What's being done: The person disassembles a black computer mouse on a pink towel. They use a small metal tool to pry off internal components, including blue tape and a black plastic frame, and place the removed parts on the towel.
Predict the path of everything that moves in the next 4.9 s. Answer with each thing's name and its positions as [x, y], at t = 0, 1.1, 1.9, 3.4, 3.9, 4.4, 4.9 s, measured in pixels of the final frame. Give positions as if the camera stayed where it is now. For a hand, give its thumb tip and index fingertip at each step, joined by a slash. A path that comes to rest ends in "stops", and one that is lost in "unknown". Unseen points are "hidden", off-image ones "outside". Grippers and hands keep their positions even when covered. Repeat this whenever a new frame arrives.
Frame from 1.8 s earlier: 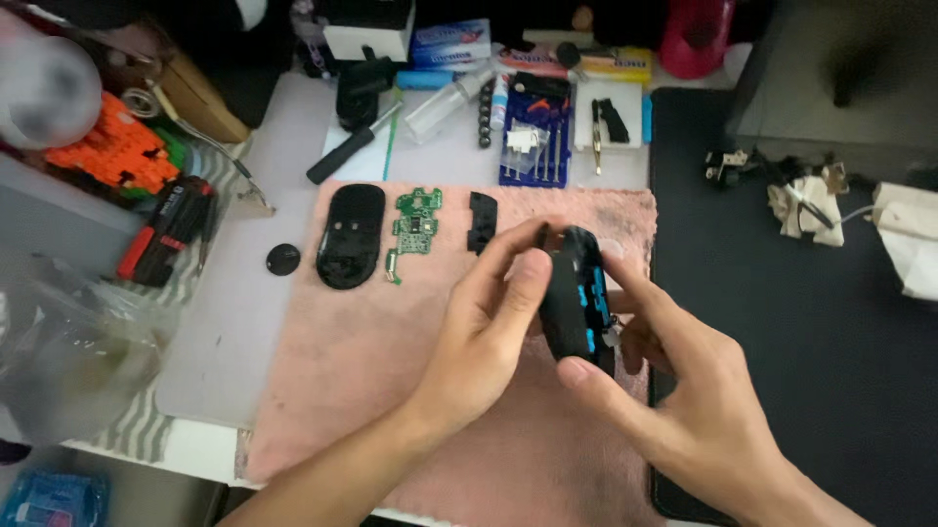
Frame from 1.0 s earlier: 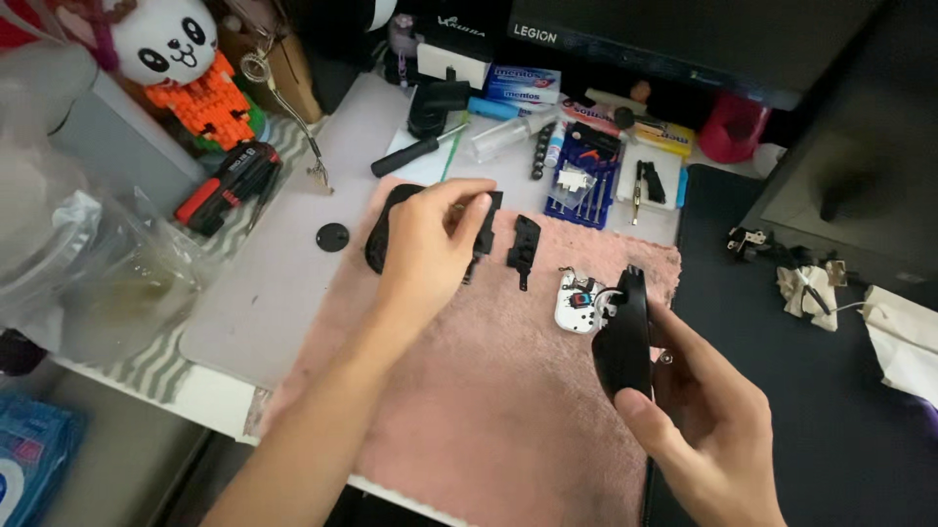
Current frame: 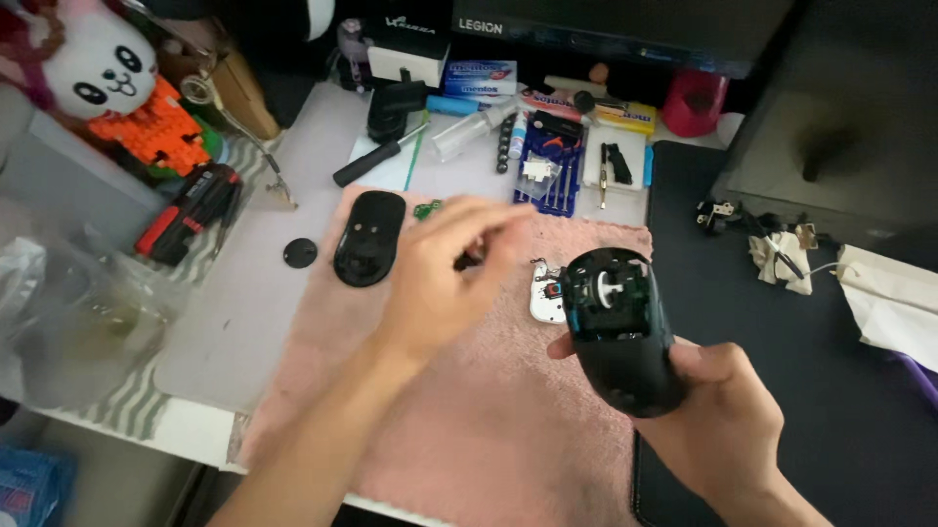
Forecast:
black mouse shell with blue inserts: [621, 331] [636, 297] [597, 299] [584, 295] [584, 290] [566, 288] [560, 295]
small metal precision screwdriver: hidden [699, 318] [719, 338] [685, 381] [678, 373] [654, 363] [661, 346]
left hand: [523, 234]/[531, 208] [596, 313]/[613, 268] [605, 329]/[582, 246] [613, 341]/[609, 239] [619, 365]/[600, 234] [604, 361]/[595, 242] [589, 356]/[584, 242]
right hand: [683, 353]/[582, 343] [608, 366]/[669, 261] [628, 341]/[663, 277] [621, 328]/[634, 308] [620, 326]/[631, 314] [621, 319]/[623, 304] [633, 307]/[626, 297]

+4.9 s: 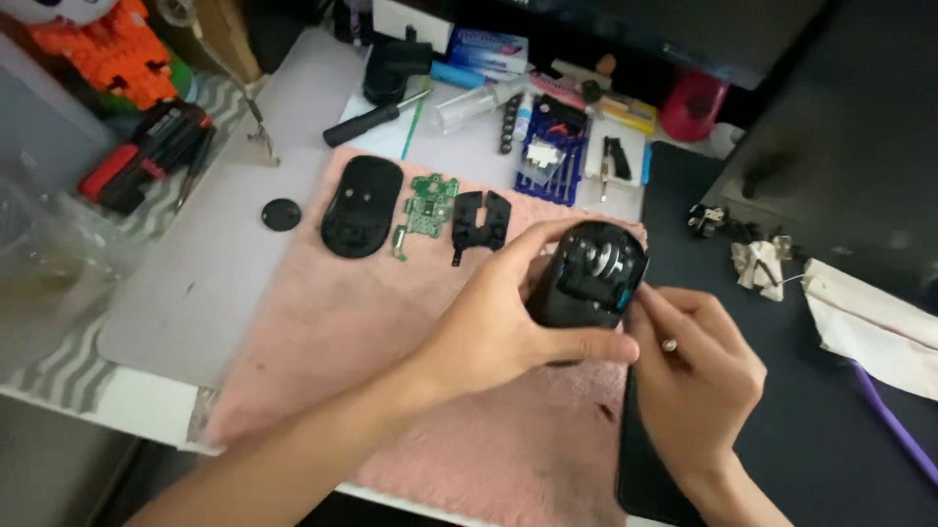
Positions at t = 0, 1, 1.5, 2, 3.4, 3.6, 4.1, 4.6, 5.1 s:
black mouse shell with blue inserts: [589, 285] [509, 188] [517, 173] [517, 179] [579, 266] [581, 275] [584, 294] [588, 298] [575, 301]
small metal precision screwdriver: [667, 344] [603, 288] [574, 263] hidden [651, 330] [642, 334] [624, 342] [679, 334] [661, 357]
tiny black side button: [605, 413] [615, 351] [527, 273] hidden hidden hidden hidden hidden hidden
left hand: [628, 351]/[611, 233] [464, 163]/[514, 146] [477, 152]/[504, 153] [483, 150]/[508, 145] [606, 262]/[595, 226] [604, 268]/[600, 223] [620, 295]/[616, 254] [622, 293]/[613, 255] [619, 297]/[590, 272]
right hand: [642, 303]/[636, 293] [613, 371]/[612, 364] [548, 266]/[550, 260] [544, 270]/[547, 256] [593, 319]/[620, 274] [580, 343]/[618, 285] [568, 365]/[625, 320] [607, 334]/[638, 305] [621, 304]/[629, 271]

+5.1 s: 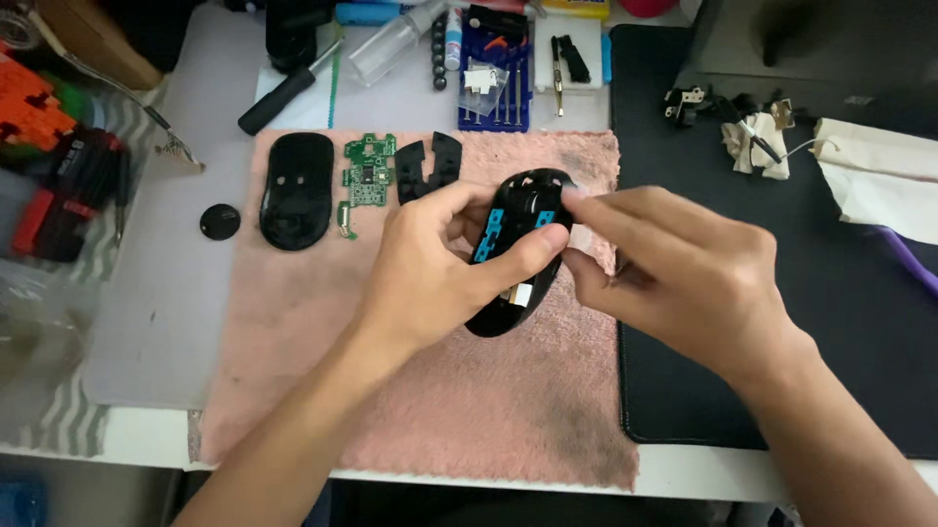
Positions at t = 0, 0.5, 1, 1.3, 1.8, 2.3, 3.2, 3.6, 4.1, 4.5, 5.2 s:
black mouse shell with blue inserts: [519, 252] [520, 262] [478, 189] [461, 176] [455, 175] [437, 175] [407, 168] [416, 168] [409, 169] [410, 166] [420, 165]
small metal precision screwdriver: [623, 295] [610, 323] [593, 315] [586, 312] [573, 312] [578, 243] [550, 230] [536, 224] [520, 219] [524, 216] [530, 216]
tiny black side button: hidden hidden [546, 250] [547, 263] [550, 283] [550, 235] hidden hidden hidden hidden hidden
left hand: [557, 239]/[535, 213] [553, 228]/[536, 249] [464, 156]/[478, 202] [421, 136]/[457, 171] [417, 140]/[446, 181] [401, 144]/[458, 133] [372, 145]/[438, 141] [387, 144]/[443, 146] [385, 137]/[428, 155] [384, 142]/[438, 143] [393, 137]/[446, 151]
right hand: [575, 242]/[571, 203] [579, 255]/[572, 239] [558, 265]/[563, 262] [566, 293]/[561, 280] [562, 292]/[547, 276] [555, 255]/[558, 237] [537, 202]/[537, 195] [531, 226]/[526, 207] [516, 220]/[510, 208] [519, 220]/[513, 209] [520, 227]/[512, 212]

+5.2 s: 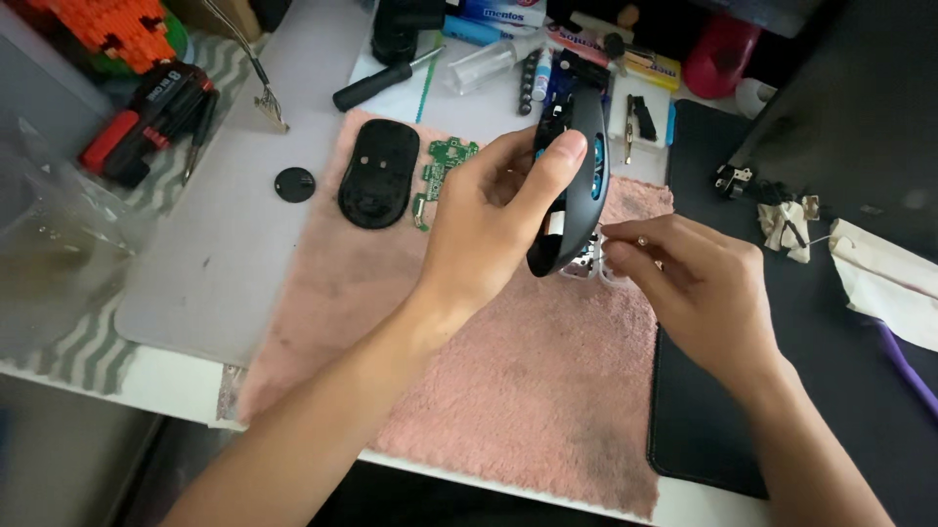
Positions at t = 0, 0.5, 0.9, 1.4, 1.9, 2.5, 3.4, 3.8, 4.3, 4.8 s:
black mouse shell with blue inserts: [570, 173] [569, 171] [569, 169] [572, 179] [572, 185] [577, 189] [591, 245] [598, 239] [628, 242] [623, 238]
small metal precision screwdriver: [627, 242] [626, 257] [630, 260] [629, 262] [612, 266] [616, 274] [543, 375] stops
left hand: [572, 142]/[585, 166] [572, 144]/[587, 158] [573, 142]/[586, 166] [575, 147]/[588, 158] [579, 150]/[588, 170] [582, 152]/[579, 185] [570, 203]/[593, 168] [582, 203]/[589, 165] [599, 212]/[618, 181] [607, 206]/[623, 183]
right hand: [611, 250]/[606, 235] [618, 250]/[621, 255] [619, 260]/[611, 259] [628, 265]/[619, 257] [601, 271]/[597, 269] [605, 273]/[592, 265] [573, 380]/[555, 373] [649, 297]/[658, 298] [636, 279]/[684, 198] [664, 265]/[670, 225]

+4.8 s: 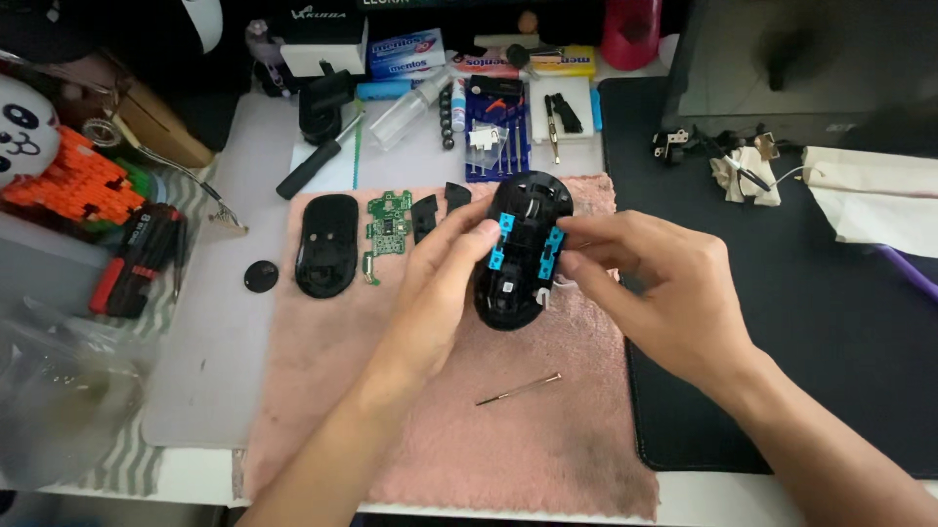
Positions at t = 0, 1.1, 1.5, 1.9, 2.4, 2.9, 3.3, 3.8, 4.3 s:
black mouse shell with blue inserts: [523, 250] [542, 242] [566, 270] [573, 270] [487, 204] [474, 215] [507, 336] [464, 371] [464, 360]
small metal precision screwdriver: [519, 389] [519, 389] [519, 389] [519, 389] [521, 388] [588, 291] [655, 192] [561, 304] [559, 312]
left hand: [494, 227]/[518, 196] [547, 265]/[534, 180] [550, 300]/[553, 205] [542, 299]/[556, 214] [437, 195]/[451, 175] [464, 240]/[400, 143] [511, 396]/[461, 252] [471, 424]/[444, 311] [469, 410]/[443, 319]
right hand: [567, 266]/[559, 226] [553, 282]/[554, 236] [546, 284]/[557, 221] [553, 281]/[566, 223] [537, 378]/[530, 368] [599, 359]/[591, 356] [680, 205]/[678, 190] [538, 314]/[533, 303] [525, 323]/[527, 312]

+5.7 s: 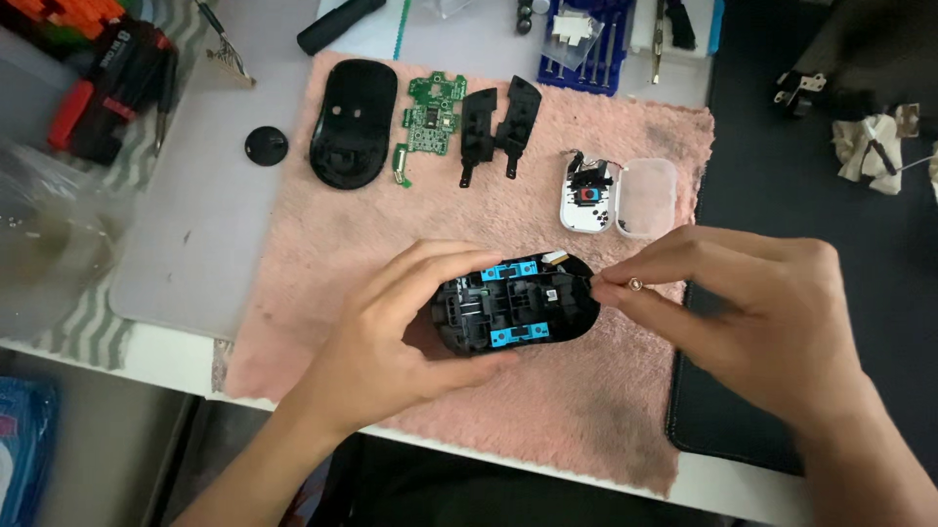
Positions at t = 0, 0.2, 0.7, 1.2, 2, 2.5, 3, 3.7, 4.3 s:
small metal precision screwdriver: [616, 285] [620, 282] [621, 277] [623, 271] [617, 257] [622, 249] [598, 258] [592, 259] [588, 259]
right hand: [603, 300]/[620, 280] [615, 295]/[610, 279] [597, 307]/[588, 231] [622, 292]/[609, 231] [616, 269]/[616, 235] [605, 264]/[607, 230] [602, 272]/[609, 224] [596, 268]/[600, 229] [584, 259]/[592, 229]

